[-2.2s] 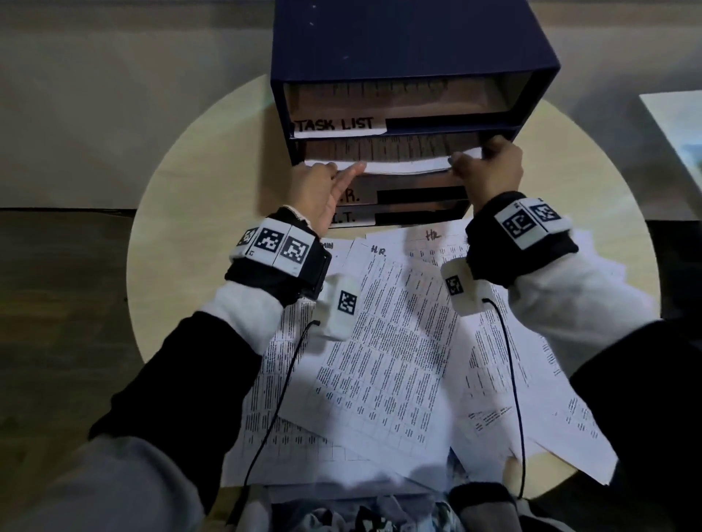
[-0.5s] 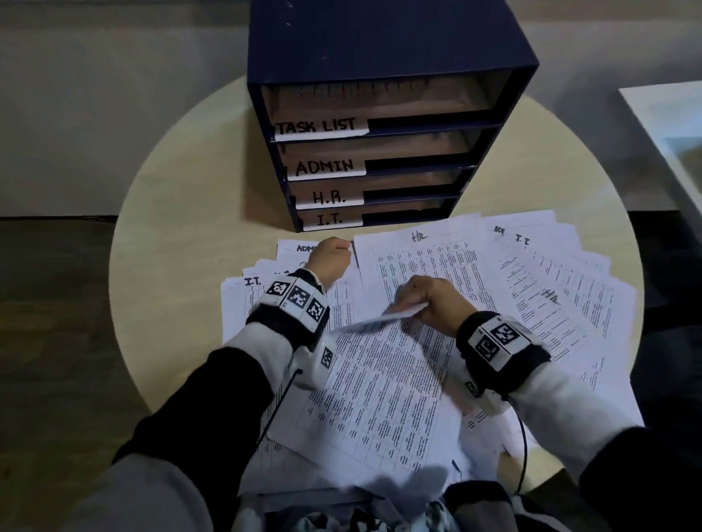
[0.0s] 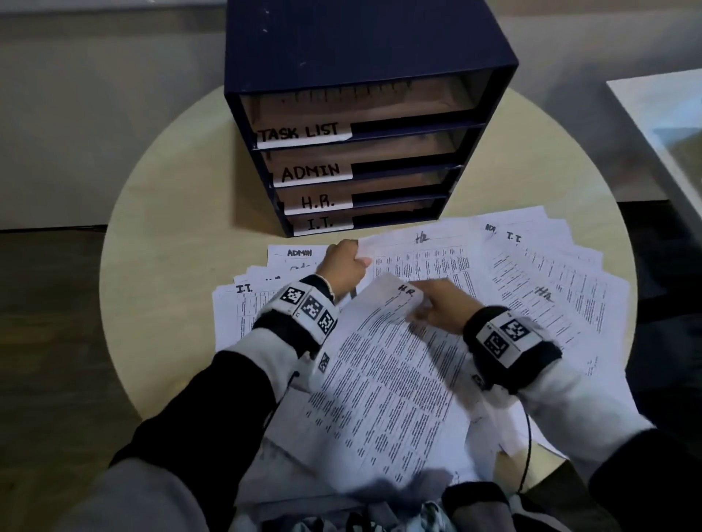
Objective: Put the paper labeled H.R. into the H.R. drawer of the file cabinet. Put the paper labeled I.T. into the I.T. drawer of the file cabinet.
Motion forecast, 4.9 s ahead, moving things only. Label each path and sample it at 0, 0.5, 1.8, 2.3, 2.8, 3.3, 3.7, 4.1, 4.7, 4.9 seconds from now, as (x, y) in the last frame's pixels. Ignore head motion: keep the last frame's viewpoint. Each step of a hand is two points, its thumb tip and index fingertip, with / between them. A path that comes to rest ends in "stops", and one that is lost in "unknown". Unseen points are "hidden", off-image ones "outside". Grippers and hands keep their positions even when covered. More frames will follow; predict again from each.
printed sheets labeled H.R.: (378, 384) (369, 342) (383, 248) (391, 299) (377, 260) (372, 229) (346, 190) hidden hidden hidden
left hand: (368, 255)/(359, 260) (360, 233)/(361, 243) (305, 180)/(298, 172) (339, 281)/(336, 274) (317, 237)/(304, 234) (312, 198)/(296, 206) (313, 214)/(306, 207) (315, 211)/(318, 209) (303, 229)/(309, 228) (301, 277)/(303, 270)
right hand: (406, 315)/(397, 300) (400, 266)/(395, 247) (471, 195)/(473, 201) (465, 248)/(457, 252) (448, 288)/(450, 288) (441, 260)/(435, 244) (421, 188)/(425, 173) (419, 188)/(417, 188) (402, 212)/(408, 193) (383, 257)/(387, 239)

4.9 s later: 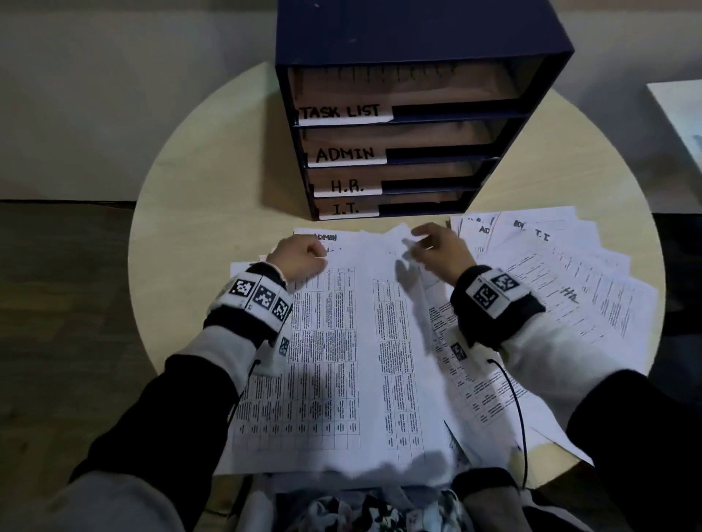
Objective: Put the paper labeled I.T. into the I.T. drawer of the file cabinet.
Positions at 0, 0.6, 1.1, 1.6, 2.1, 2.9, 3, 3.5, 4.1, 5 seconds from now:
printed sheet labeled I.T.: (309, 360) (326, 372) (339, 375) (412, 353) (434, 379) (409, 327) (403, 321) (400, 257) (386, 207) hidden
left hand: (325, 260)/(327, 254) (339, 267)/(334, 265) (353, 254)/(345, 262) (356, 265)/(349, 260) (406, 281)/(402, 293) (370, 260)/(367, 267) (348, 259)/(349, 259) (333, 209)/(330, 215) (347, 227)/(350, 232) (359, 219)/(365, 214)
right hand: (408, 246)/(413, 229) (373, 300)/(391, 286) (380, 302)/(385, 298) (475, 289)/(455, 271) (435, 302)/(438, 269) (423, 231)/(417, 225) (428, 224)/(424, 216) (454, 264)/(461, 266) (441, 218)/(445, 201) (446, 212)/(433, 204)

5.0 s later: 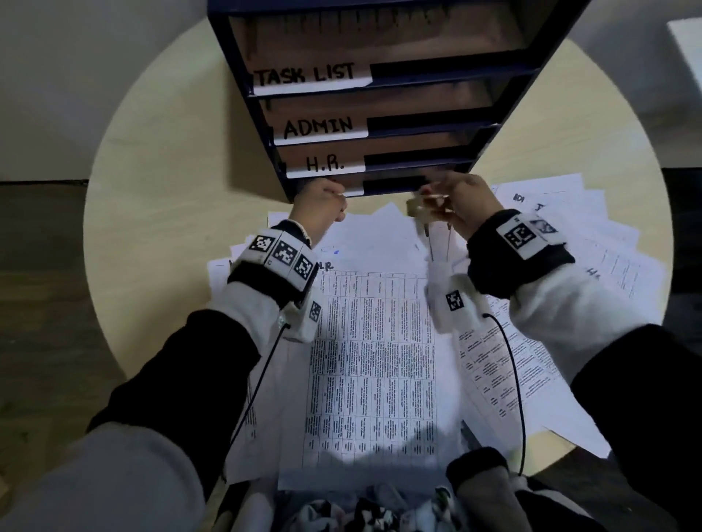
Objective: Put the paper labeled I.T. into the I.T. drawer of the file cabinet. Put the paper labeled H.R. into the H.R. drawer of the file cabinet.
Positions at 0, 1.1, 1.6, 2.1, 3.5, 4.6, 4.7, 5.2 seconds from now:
printed sheets labeled H.R.: (371, 367) (371, 367) (371, 367) (360, 362) (412, 216) (405, 180) (400, 216) (386, 273)
left hand: (339, 201)/(346, 195) (423, 351)/(415, 266) (412, 276)/(369, 240) (325, 235)/(328, 237) (322, 188)/(309, 168) (279, 147)/(279, 127) (301, 173)/(297, 156) (319, 235)/(318, 229)
right hand: (436, 189)/(422, 181) (513, 268)/(582, 247) (459, 228)/(435, 219) (385, 260)/(396, 257) (500, 189)/(546, 176) (569, 136)/(587, 141) (528, 173)/(552, 184) (459, 247)/(462, 233)

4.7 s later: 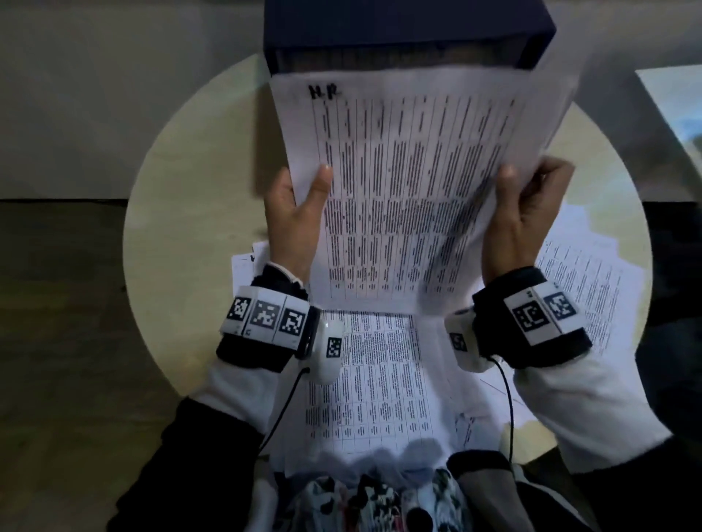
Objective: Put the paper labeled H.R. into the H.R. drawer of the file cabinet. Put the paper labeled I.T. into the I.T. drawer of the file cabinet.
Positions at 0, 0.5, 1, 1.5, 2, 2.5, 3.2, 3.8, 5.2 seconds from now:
printed sheets labeled H.R.: (406, 203) (392, 270) (390, 217) (379, 167) hidden hidden hidden hidden hidden
printed sheets labeled I.T.: (367, 373) (367, 373) (367, 373) (367, 373) (367, 373) (367, 373) (376, 366) (427, 370) (389, 268)
printed sheet labeled TASK LIST in blue: hidden hidden hidden hidden hidden hidden (356, 259) (342, 335) (343, 373)
left hand: (326, 166)/(323, 153) (333, 231)/(332, 229) (334, 170)/(314, 178) (323, 177)/(326, 184) (330, 168)/(336, 176) (330, 202)/(337, 207) (346, 277)/(336, 280) (337, 264)/(336, 255) (329, 202)/(331, 194)
right hand: (510, 166)/(528, 172) (457, 244)/(460, 231) (450, 269)/(445, 252) (436, 175)/(444, 160) (415, 165)/(427, 164) (412, 200)/(415, 187) (414, 274)/(402, 268) (426, 289)/(434, 271) (504, 231)/(498, 227)

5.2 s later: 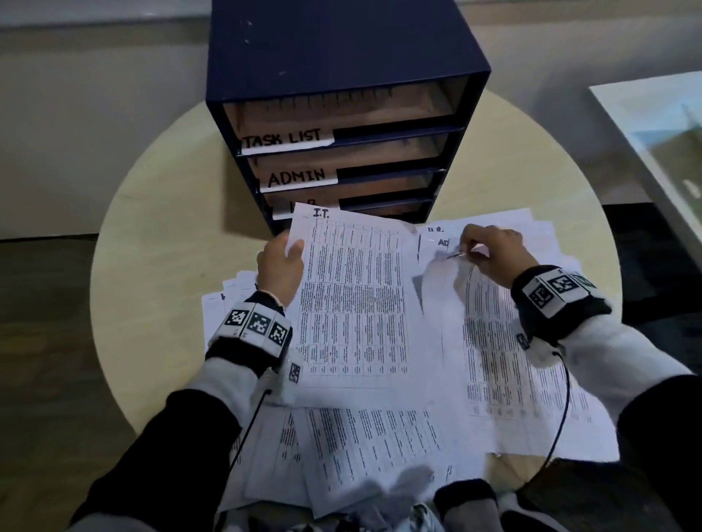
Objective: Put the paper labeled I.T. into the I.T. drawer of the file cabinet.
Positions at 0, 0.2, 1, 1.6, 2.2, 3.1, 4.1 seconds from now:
printed sheets labeled I.T.: (353, 305) (341, 310) (283, 232) (286, 200) (300, 210) (338, 207) (353, 229)
printed sheet labeled ADMIN: (483, 346) (464, 373) (404, 449) (413, 459) stops
left hand: (297, 238)/(300, 229) (292, 240)/(298, 230) (184, 170)/(199, 173) (171, 137)/(191, 146) (200, 158)/(215, 145) (244, 143)/(254, 139) (258, 165)/(257, 155)
right hand: (472, 255)/(464, 252) (418, 250)/(410, 246) (374, 299)/(361, 281) (387, 307)/(367, 291) (372, 286)/(371, 285) (407, 167)/(476, 111) (460, 167)/(490, 142)

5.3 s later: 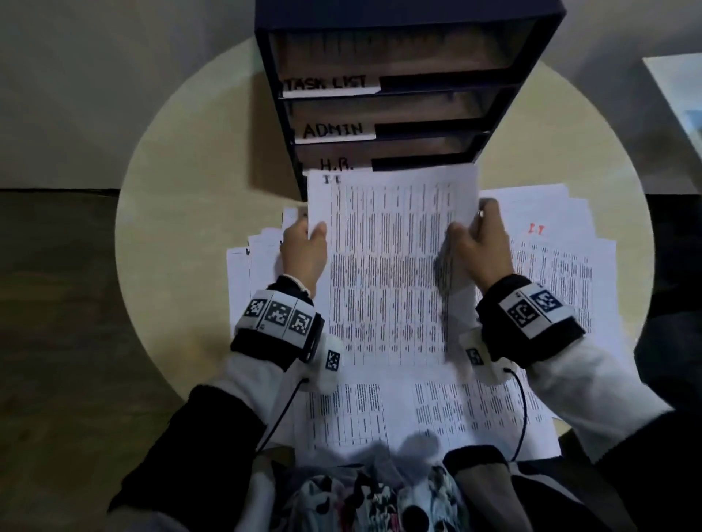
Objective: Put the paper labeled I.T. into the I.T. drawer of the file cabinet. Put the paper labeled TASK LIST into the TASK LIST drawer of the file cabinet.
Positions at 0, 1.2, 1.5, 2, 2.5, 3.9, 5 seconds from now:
printed sheets labeled I.T.: (392, 269) (373, 195) (374, 191) hidden hidden hidden hidden
printed sheet labeled ADMIN: (466, 408) (466, 408) (466, 408) (466, 408) (466, 408) (406, 349) (399, 142)
left hand: (320, 219)/(323, 215) (318, 210)/(314, 204) (327, 203)/(324, 200) (333, 195)/(342, 199) (336, 225)/(349, 222) (385, 251)/(376, 267) (343, 140)/(334, 147)
right hand: (456, 221)/(463, 209) (435, 177)/(436, 177) (440, 190)/(440, 185) (439, 185)/(436, 179) (404, 231)/(397, 225) (403, 224)/(402, 224) (468, 174)/(465, 152)

